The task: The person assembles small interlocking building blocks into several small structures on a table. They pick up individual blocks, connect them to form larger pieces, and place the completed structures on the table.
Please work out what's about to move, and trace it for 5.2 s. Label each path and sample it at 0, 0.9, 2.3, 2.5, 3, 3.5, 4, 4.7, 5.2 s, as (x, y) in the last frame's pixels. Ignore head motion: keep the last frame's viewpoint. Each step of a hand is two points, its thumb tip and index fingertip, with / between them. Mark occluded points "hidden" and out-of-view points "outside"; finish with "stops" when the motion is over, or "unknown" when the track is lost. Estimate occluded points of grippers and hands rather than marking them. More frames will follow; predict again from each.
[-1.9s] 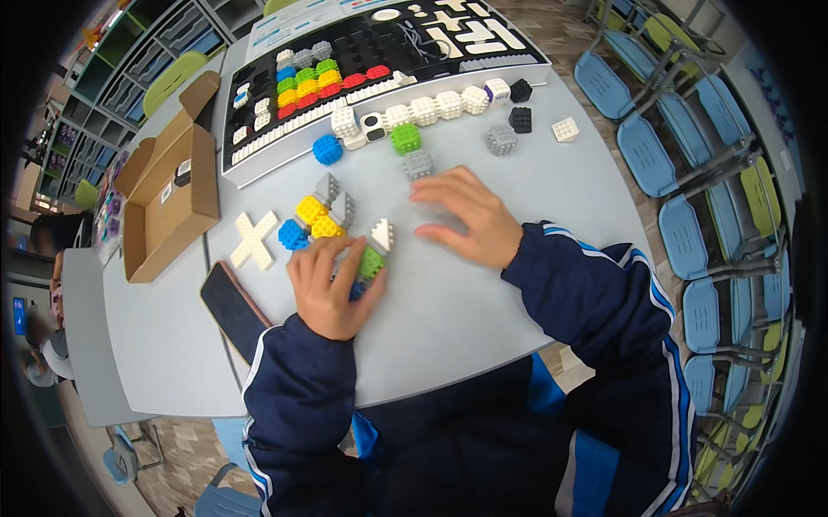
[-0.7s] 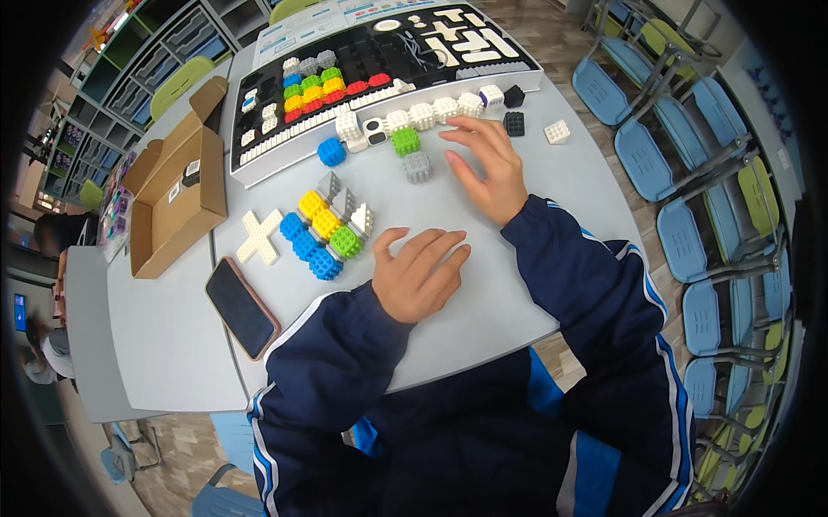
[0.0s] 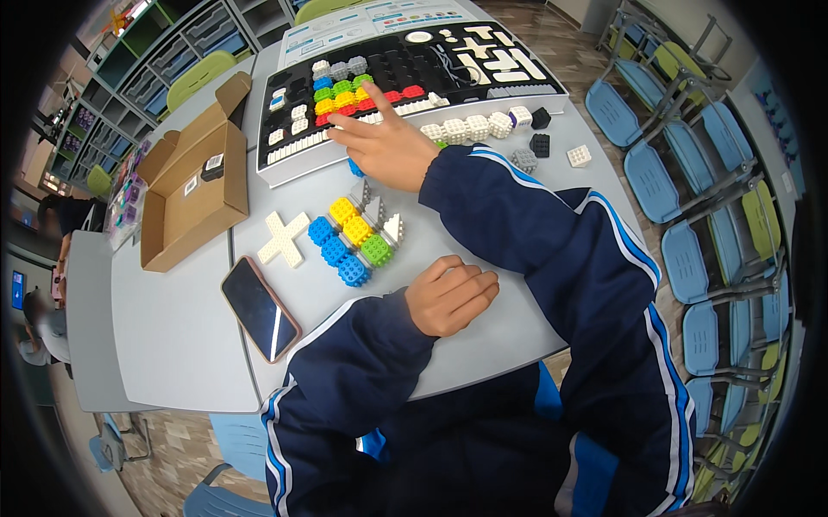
blue studded cube: (356, 167) (459, 242) (467, 246) (468, 247) (470, 251) (474, 254) (476, 256) stops
left hand: (477, 291)/(491, 283) (467, 265)/(444, 228) (467, 264)/(463, 229) (467, 265)/(464, 231) (468, 268)/(466, 233) (474, 275)/(474, 239) (477, 273)/(477, 241) stops
right hand: (367, 152)/(362, 150) (492, 245)/(498, 217) (423, 125)/(431, 104) (440, 105)/(450, 85) (461, 108)/(479, 101) (482, 90)/(488, 77) (470, 92)/(477, 83) (447, 100)/(473, 80) (453, 106)/(479, 86)

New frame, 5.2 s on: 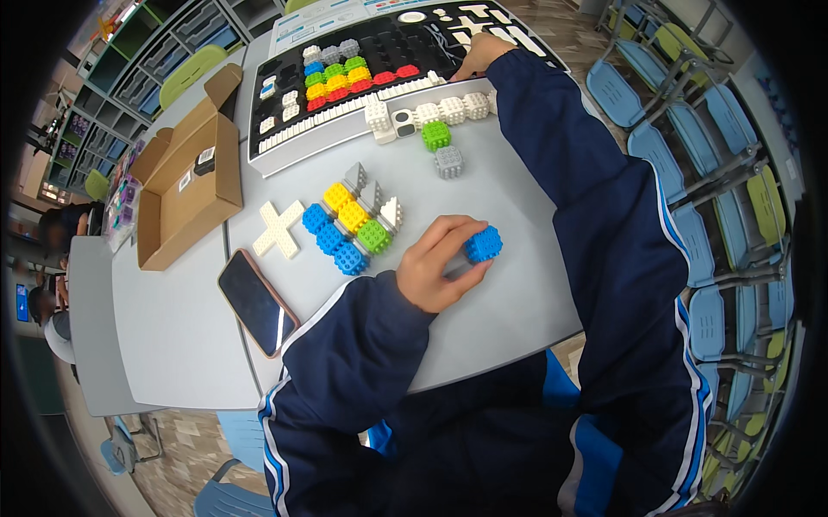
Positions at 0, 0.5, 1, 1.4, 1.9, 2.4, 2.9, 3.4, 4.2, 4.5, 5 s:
blue studded cube: (484, 244) (485, 244) (485, 246) (485, 243) (472, 243) (469, 248) (463, 246) (464, 235) (466, 237) (467, 237) (470, 242)
gray connector plate: hidden hidden hidden hidden (486, 183) (463, 235) (464, 231) (466, 216) (466, 219) (466, 220) (470, 225)
left hand: (484, 261)/(486, 226) (485, 260)/(489, 227) (485, 262)/(489, 228) (485, 260)/(488, 227) (473, 260)/(467, 223) (475, 262)/(459, 217) (474, 259)/(458, 211) (469, 255)/(444, 201) (477, 254)/(448, 204) (476, 252)/(450, 206) (477, 256)/(455, 212)
right hand: (452, 84)/(479, 64) (454, 75)/(473, 60) (447, 81)/(460, 65) (448, 74)/(457, 59) (483, 187)/(496, 174) (487, 240)/(470, 231) (481, 249)/(479, 238) (484, 244)/(475, 215) (475, 257)/(462, 209) stops

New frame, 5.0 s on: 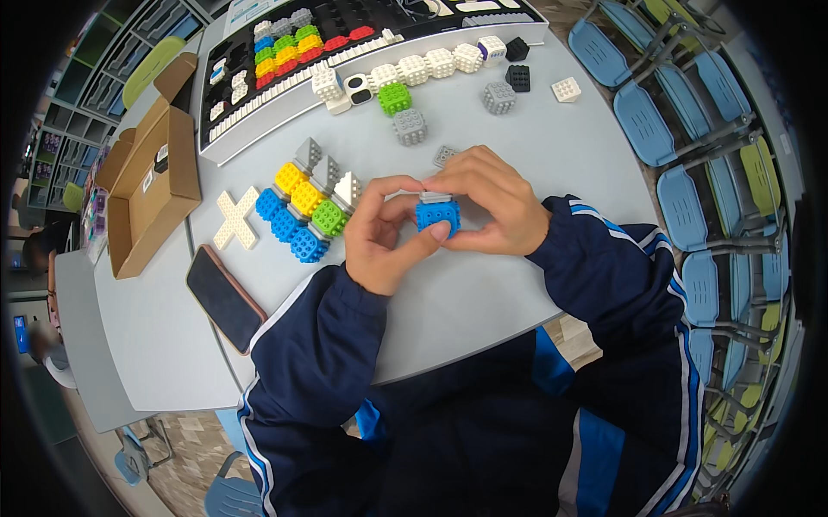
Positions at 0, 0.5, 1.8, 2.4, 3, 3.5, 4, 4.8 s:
blue studded cube: (436, 217) (437, 214) (441, 214) (437, 213) (442, 227) (450, 237) (450, 232) (416, 251)
green studded cube: (395, 98) (395, 98) (440, 169) (436, 166) (436, 181) (437, 192) (439, 188) (418, 205)
gray connector plate: (435, 198) (432, 194) (442, 196) (437, 192) (439, 207) (443, 218) (445, 211) hidden
left hand: (445, 232)/(417, 184) (440, 223)/(418, 184) (447, 229)/(413, 173) (444, 225)/(409, 171) (447, 233)/(413, 170) (447, 238)/(431, 178) (447, 231)/(450, 195) (419, 204)/(431, 178)
right hand: (445, 228)/(430, 183) (446, 240)/(428, 185) (451, 185)/(421, 150) (446, 178)/(417, 141) (447, 234)/(423, 158) (452, 243)/(429, 169) (439, 243)/(420, 169) (455, 186)/(441, 145)

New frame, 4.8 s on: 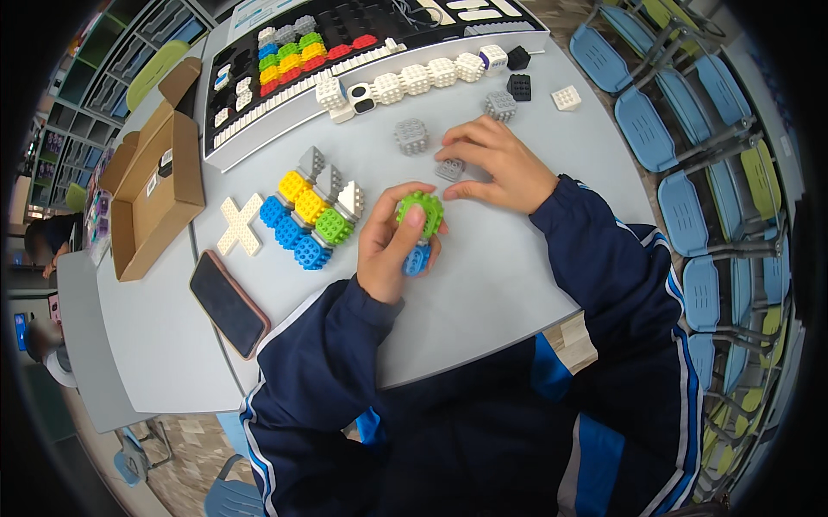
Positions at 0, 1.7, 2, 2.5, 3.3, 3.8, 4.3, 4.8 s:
blue studded cube: (417, 258) (434, 285) (428, 262) (428, 264) (428, 262) (435, 269) (434, 277) (429, 281)
green studded cube: (419, 213) (424, 245) (413, 219) (411, 219) (448, 238) (446, 234) (444, 237) (440, 242)
white wedge block: (565, 98) (565, 98) (565, 98) (564, 94) (460, 171) (467, 177) (456, 195) (451, 198)
gray connector plate: hidden (432, 269) (423, 241) hidden hidden hidden hidden hidden
gray connector plate: (449, 169) (421, 223) (404, 200) (407, 195) (453, 217) (452, 212) (451, 217) (446, 223)
left hand: (420, 213)/(432, 186) (415, 232)/(394, 211) (415, 212)/(396, 186) (438, 223)/(435, 188) (482, 254)/(470, 215) (481, 251)/(471, 214) (475, 257)/(472, 219) (468, 264)/(469, 220)
right hand: (455, 194)/(442, 154) (435, 290)/(417, 221) (439, 270)/(403, 192) (559, 103)/(567, 78) (471, 159)/(456, 146) (481, 182)/(464, 156) (467, 190)/(443, 172) (462, 192)/(436, 175)

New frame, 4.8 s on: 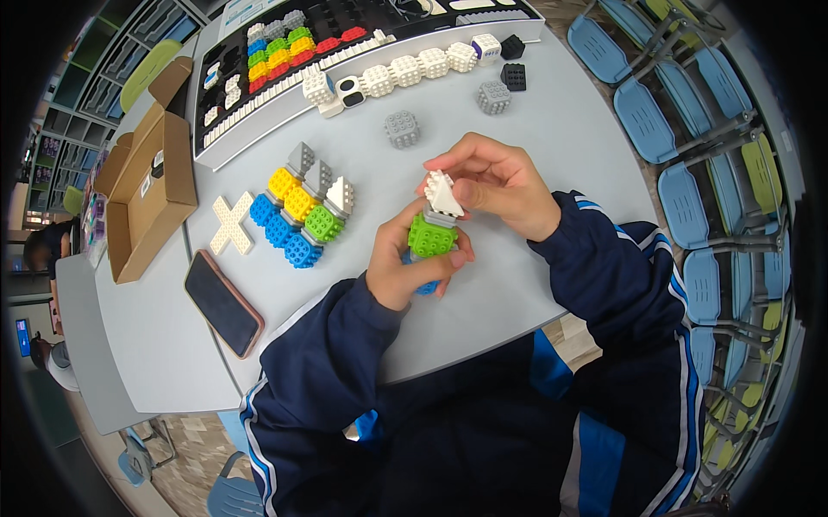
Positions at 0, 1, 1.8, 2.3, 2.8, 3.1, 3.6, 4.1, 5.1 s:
blue studded cube: (422, 278) (415, 265) (435, 282) (425, 265) (415, 277) (403, 272) (398, 272) (397, 282) (461, 229)
green studded cube: (432, 238) (420, 225) (423, 244) (415, 225) (415, 236) (409, 233) (398, 233) (398, 243) (444, 195)
white wedge block: (441, 194) (416, 179) (409, 208) (398, 189) (416, 196) (408, 198) (393, 198) (395, 209) (432, 161)
gray connector plate: hidden (416, 246) (430, 266) (419, 248) (410, 252) (406, 253) (398, 252) (397, 262) (453, 211)
gray connector plate: (439, 218) (422, 200) (417, 224) (407, 206) (419, 214) (411, 213) (396, 213) (397, 224) hidden
blue, green and white block stack: (323, 224) (323, 224) (323, 224) (323, 224) (323, 224) (323, 224) (345, 236) (362, 242) (411, 202)
blue, yellow and gray block stack: (300, 203) (300, 203) (300, 203) (300, 203) (300, 203) (300, 203) (323, 212) (332, 236) (380, 221)
blue, yellow and gray block stack: (283, 184) (283, 184) (283, 184) (283, 184) (283, 184) (283, 184) (299, 185) (305, 214) (344, 214)
left hand: (462, 260)/(463, 215) (393, 193)/(433, 176) (368, 195)/(447, 200) (380, 199)/(436, 199) (395, 258)/(385, 209) (255, 190)/(246, 170) (306, 203)/(286, 176) (323, 227)/(301, 184) (403, 287)/(354, 194)
right hand: (453, 187)/(427, 170) (432, 280)/(408, 152) (436, 285)/(400, 185) (427, 276)/(394, 161) (424, 286)/(398, 170) (419, 285)/(404, 176) (418, 291)/(396, 183) (404, 303)/(391, 199) (441, 257)/(413, 177)

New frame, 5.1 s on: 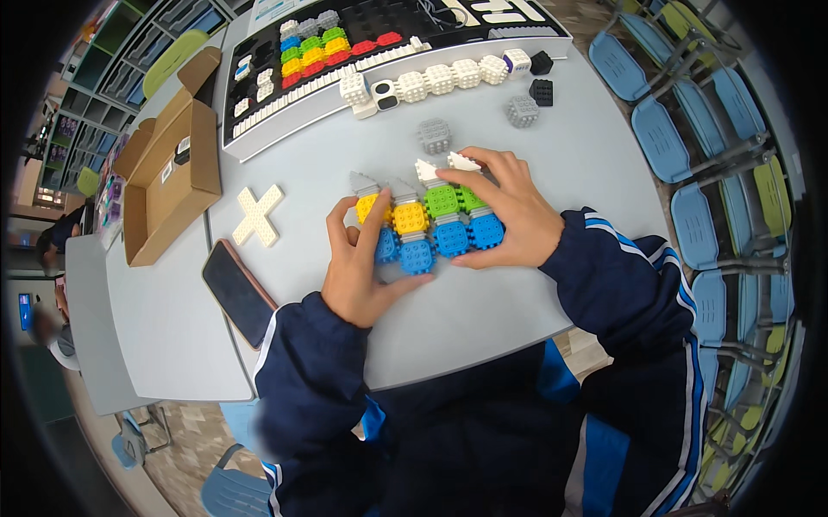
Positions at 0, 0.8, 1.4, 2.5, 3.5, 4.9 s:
green studded cube: (471, 198) (469, 192) (473, 185) (471, 184) (471, 190) (463, 172)
blue, green and white block stack: (441, 202) (439, 196) (441, 194) (438, 195) (431, 197) (427, 182)
blue, yellow and gray block stack: (410, 218) (405, 198) (406, 196) (405, 199) (388, 204) (393, 202)
blue, yellow and gray block stack: (373, 209) (374, 202) (371, 202) (371, 205) (352, 218) (362, 235)
left hand: (425, 284)/(384, 191) (409, 259)/(367, 183) (359, 220)/(349, 194) (381, 235)/(356, 192) (392, 230)/(360, 187) (404, 233)/(361, 196)
right hand: (464, 258)/(443, 178) (459, 257)/(439, 174) (483, 184)/(477, 165) (473, 204)/(463, 152) (455, 219)/(448, 161) (441, 202)/(432, 147)

